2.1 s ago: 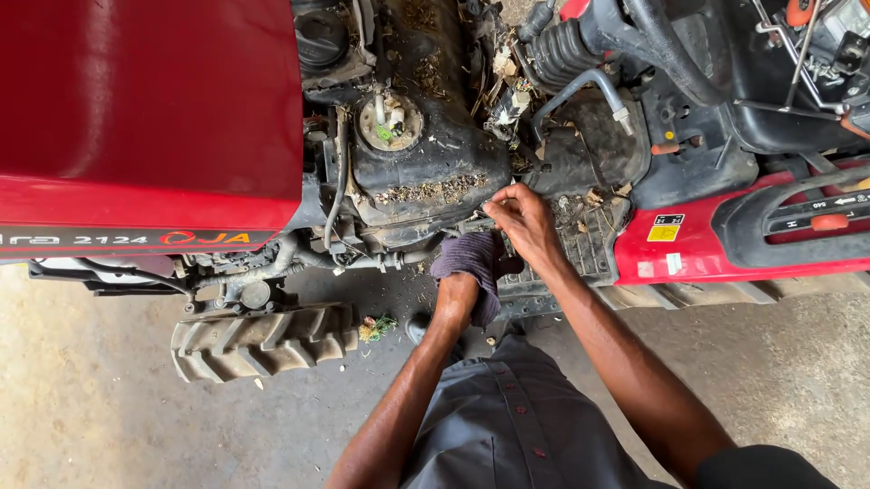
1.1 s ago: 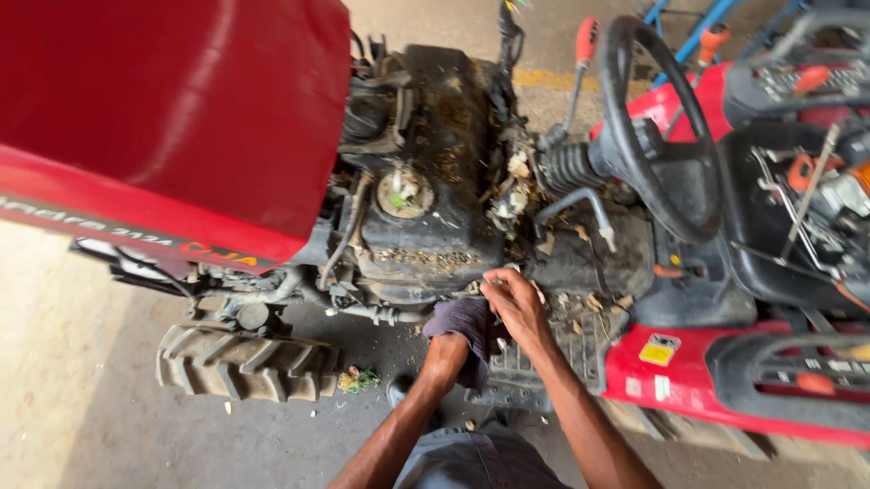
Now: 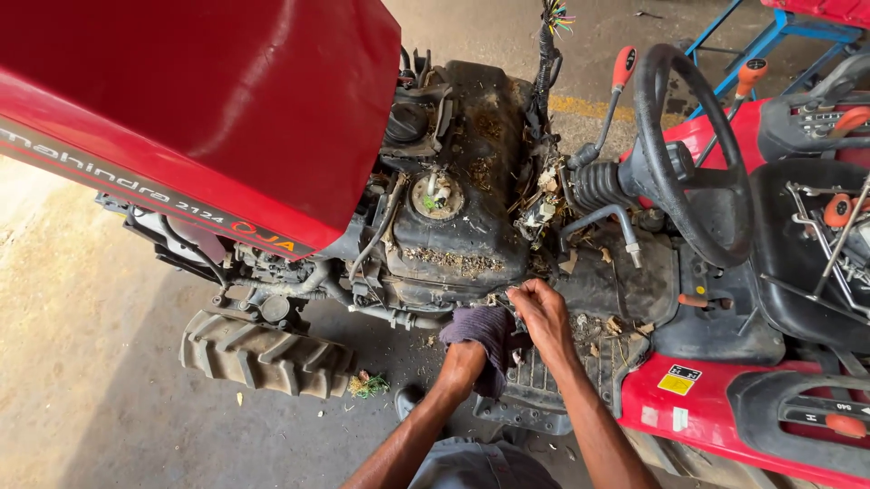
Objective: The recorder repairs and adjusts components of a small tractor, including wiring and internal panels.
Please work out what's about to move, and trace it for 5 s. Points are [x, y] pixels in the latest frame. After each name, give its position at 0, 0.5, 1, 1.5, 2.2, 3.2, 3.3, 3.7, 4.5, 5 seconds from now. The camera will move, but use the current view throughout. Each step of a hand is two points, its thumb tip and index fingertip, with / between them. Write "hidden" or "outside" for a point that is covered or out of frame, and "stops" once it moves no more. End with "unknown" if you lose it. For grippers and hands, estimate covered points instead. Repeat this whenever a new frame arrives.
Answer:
purple cloth rag: [481, 336] [483, 328] [470, 329] [483, 327] [467, 355] [441, 355] [442, 362] [412, 314] [399, 326] [392, 321]
small black connector with yellow clip: [442, 202] [442, 202] [442, 202] [442, 202] [442, 202] [442, 202] [442, 202] [442, 202] [440, 234] [438, 232]
left hand: [484, 316]/[492, 316] [490, 317]/[499, 319] [477, 317]/[489, 318] [487, 336]/[496, 336] [466, 327]/[471, 318] [431, 326]/[440, 313] [432, 321]/[445, 312] [398, 273]/[412, 260] [421, 257]/[430, 231] [418, 257]/[431, 230]
right hand: [511, 289]/[513, 291] [511, 285]/[513, 283] [500, 296]/[491, 287] [505, 319]/[494, 297] [477, 349]/[460, 325] [443, 345]/[441, 335] [451, 340]/[445, 328] [492, 313]/[482, 307] [456, 263]/[455, 241] [454, 265]/[453, 243]

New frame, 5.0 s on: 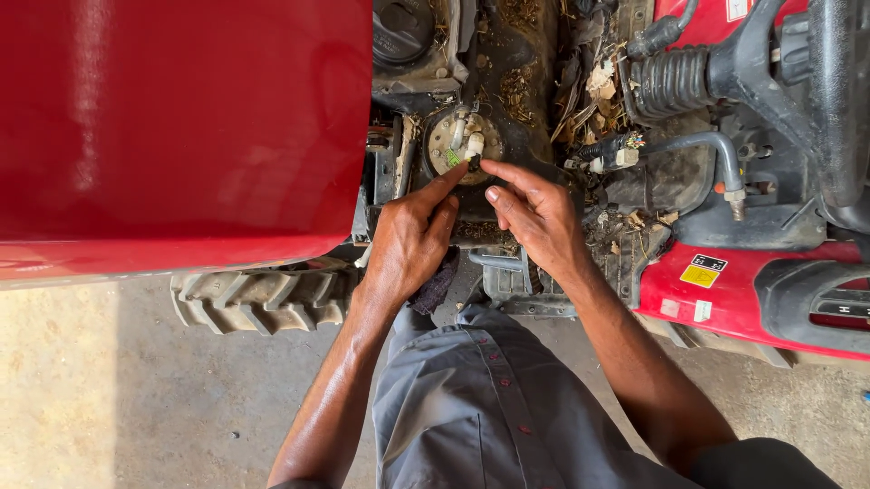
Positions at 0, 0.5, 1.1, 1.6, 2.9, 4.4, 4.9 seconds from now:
purple cloth rag: [435, 281] [428, 282] [428, 278] [436, 277] [476, 264] outside [450, 445]
small black connector with yellow clip: [473, 162] [480, 170] [476, 179] [470, 192] [546, 315] outside outside
left hand: [453, 200]/[462, 159] [449, 197]/[458, 163] [454, 194]/[469, 176] [453, 194]/[450, 167] [463, 192]/[460, 174] [412, 438]/[417, 420] [466, 385]/[464, 370]
right hand: [491, 195]/[484, 165] [488, 200]/[483, 166] [485, 204]/[479, 169] [484, 202]/[476, 169] [516, 197]/[500, 173] [452, 391]/[434, 377] [491, 365]/[474, 348]

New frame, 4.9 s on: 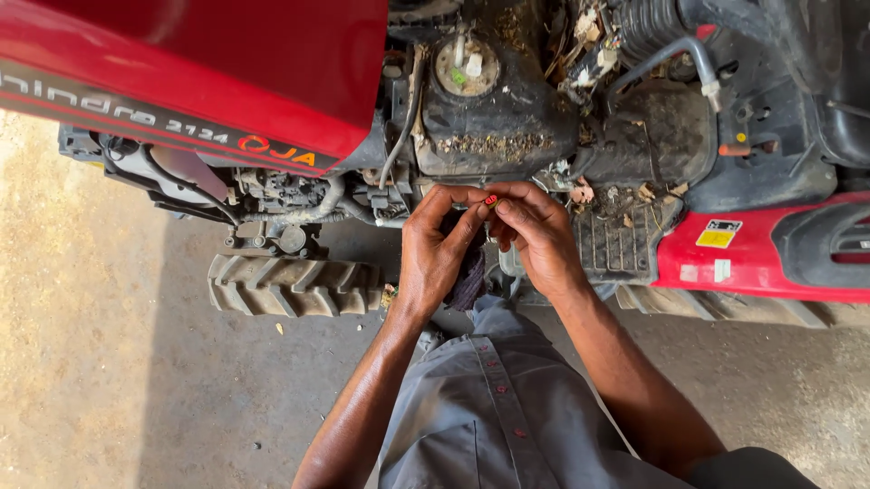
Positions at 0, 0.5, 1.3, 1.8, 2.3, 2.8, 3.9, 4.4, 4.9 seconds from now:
purple cloth rag: [466, 272] [482, 205] [475, 196] [470, 194] [475, 194] [473, 195] [463, 207] stops
small black connector with yellow clip: [491, 201] [498, 122] [490, 127] [483, 121] [484, 122] [484, 131] [474, 140] [476, 134] [475, 126]
left hand: [482, 207]/[480, 199] [486, 132]/[487, 125] [481, 121]/[483, 124] [474, 117]/[476, 121] [478, 120]/[479, 125] [469, 123]/[473, 129] [465, 135]/[467, 140] [467, 131]/[470, 137] [467, 126]/[468, 133]
right hand: [505, 204]/[489, 195] [513, 129]/[505, 126] [496, 130]/[500, 117] [488, 135]/[490, 111] [488, 132]/[489, 115] [488, 142]/[493, 127] [481, 155]/[480, 135] [483, 155]/[482, 127] [483, 150]/[482, 125]

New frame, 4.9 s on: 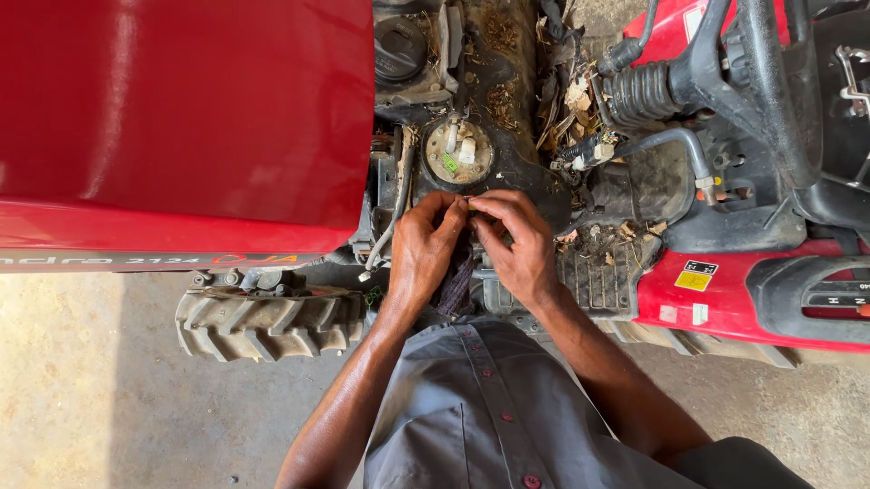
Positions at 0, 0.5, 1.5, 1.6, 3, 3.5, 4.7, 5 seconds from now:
small black connector with yellow clip: [466, 201] [476, 184] [477, 158] [477, 159] [475, 156] [474, 159] [480, 165] [479, 171]
left hand: [458, 203]/[459, 204] [463, 195]/[463, 184] [468, 189]/[463, 166] [469, 190]/[466, 167] [473, 208]/[465, 166] [474, 210]/[464, 167] [480, 221]/[467, 172] [479, 226]/[468, 179]
right hand: [476, 223]/[473, 201] [482, 198]/[483, 178] [478, 169]/[485, 162] [478, 170]/[484, 163] [478, 172]/[478, 165] [476, 174]/[477, 166] [483, 180]/[485, 174] [482, 189]/[483, 181]

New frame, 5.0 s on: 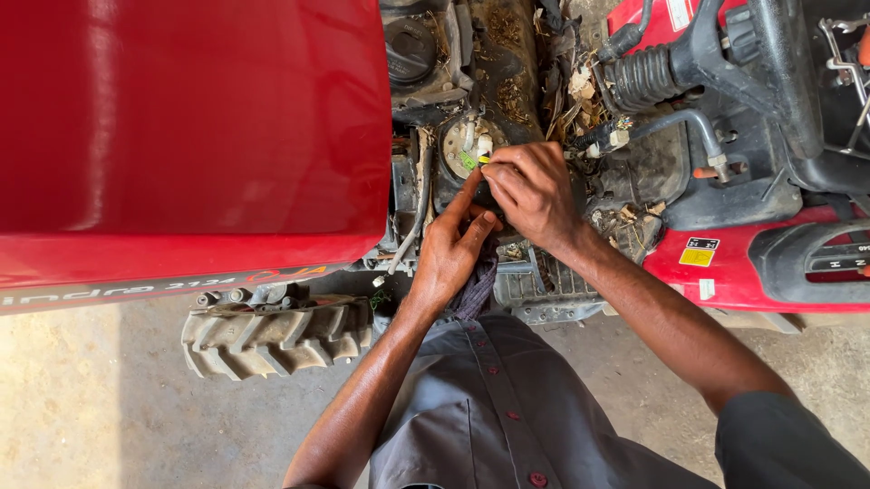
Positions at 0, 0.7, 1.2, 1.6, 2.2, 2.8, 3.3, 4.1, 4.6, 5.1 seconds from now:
purple cloth rag: [477, 283] [478, 281] [477, 281] [465, 276] [467, 273] [466, 270] [467, 271] [485, 324] [565, 348] [558, 331]
small black connector with yellow clip: [484, 160] [495, 156] [506, 171] [496, 162] [493, 161] [494, 162] [494, 164] [531, 161] stops
left hand: [488, 217]/[473, 169] [499, 216]/[485, 162] [494, 213]/[498, 165] [484, 207]/[482, 158] [488, 202]/[488, 164] [484, 198]/[482, 154] [484, 200]/[477, 149] [492, 262]/[501, 233] [550, 279]/[552, 272] [549, 331]/[546, 315]
right hand: [487, 179]/[489, 170] [501, 170]/[504, 165] [509, 184]/[512, 180] [501, 172]/[502, 159] [500, 171]/[501, 160] [498, 173]/[504, 169] [498, 172]/[507, 168] [502, 283]/[497, 287] [596, 337]/[583, 302] [559, 330]/[556, 316]

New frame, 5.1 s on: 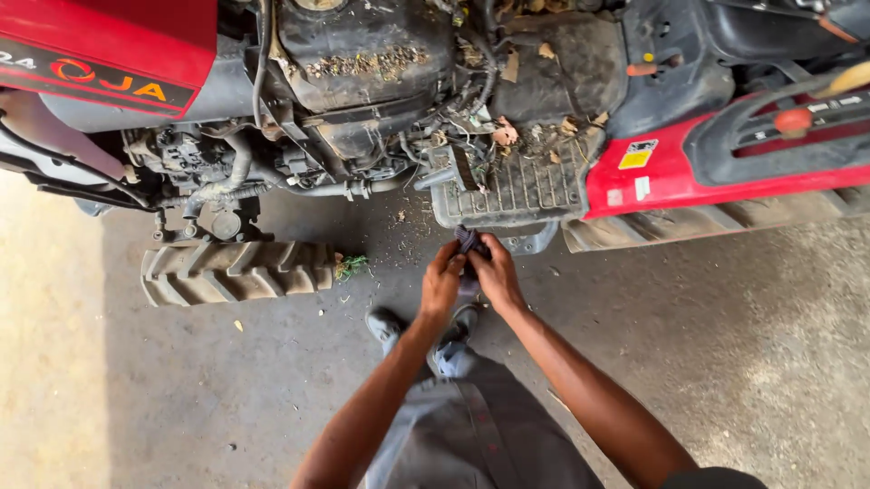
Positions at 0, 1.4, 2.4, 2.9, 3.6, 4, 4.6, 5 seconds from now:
purple cloth rag: [469, 255] [462, 210] [466, 215] [480, 215] [485, 278] [537, 336] [718, 358] outside
left hand: [458, 253]/[459, 242] [464, 209]/[466, 206] [466, 217]/[463, 205] [483, 209]/[472, 197] [479, 275]/[488, 283] [547, 362]/[543, 354] [726, 370]/[726, 336] outside/[853, 463]
right hand: [469, 253]/[467, 240] [464, 215]/[467, 200] [475, 211]/[470, 201] [494, 205]/[482, 198] [503, 283]/[499, 252] [562, 325]/[578, 294] [759, 420]/[715, 362] outside

